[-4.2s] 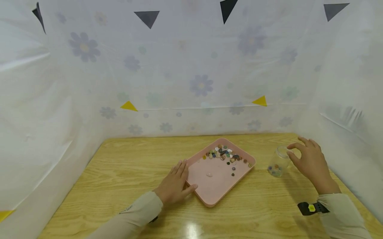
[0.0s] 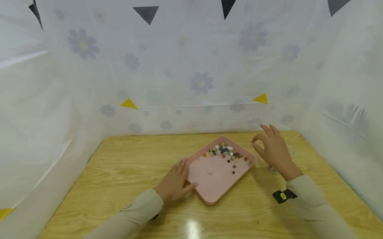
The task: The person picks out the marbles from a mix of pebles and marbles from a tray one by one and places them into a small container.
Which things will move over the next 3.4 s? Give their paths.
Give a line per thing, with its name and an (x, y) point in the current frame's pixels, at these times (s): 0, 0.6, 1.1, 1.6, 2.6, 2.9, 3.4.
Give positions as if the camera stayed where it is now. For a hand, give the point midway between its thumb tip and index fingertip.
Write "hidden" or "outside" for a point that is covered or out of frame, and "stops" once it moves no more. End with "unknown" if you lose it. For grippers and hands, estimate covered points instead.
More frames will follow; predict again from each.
reddish-brown marble: (253, 143) (288, 147) (288, 149) hidden hidden hidden hidden
right hand: (255, 144) (291, 148) (291, 149) (291, 150) (284, 148) (266, 146) (230, 147)

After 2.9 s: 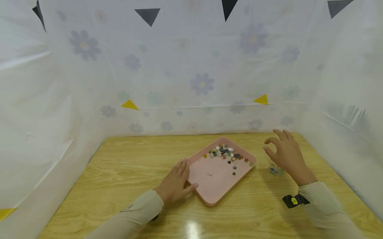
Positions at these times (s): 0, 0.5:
right hand: (267, 147) (231, 148)

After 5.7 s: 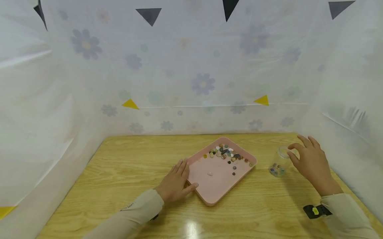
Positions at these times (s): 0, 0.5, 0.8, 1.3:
right hand: (291, 152) (291, 152) (289, 151) (257, 145)

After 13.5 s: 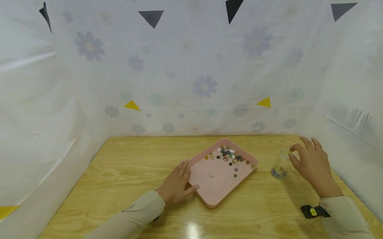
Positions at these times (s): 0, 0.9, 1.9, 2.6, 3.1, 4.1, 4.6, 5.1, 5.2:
tan glass marble: (253, 166) (253, 166) (253, 166) hidden hidden hidden hidden (280, 148) (286, 148)
right hand: (292, 153) (292, 154) (263, 154) (251, 162) (251, 162) (250, 162) (253, 158) (282, 149) (288, 149)

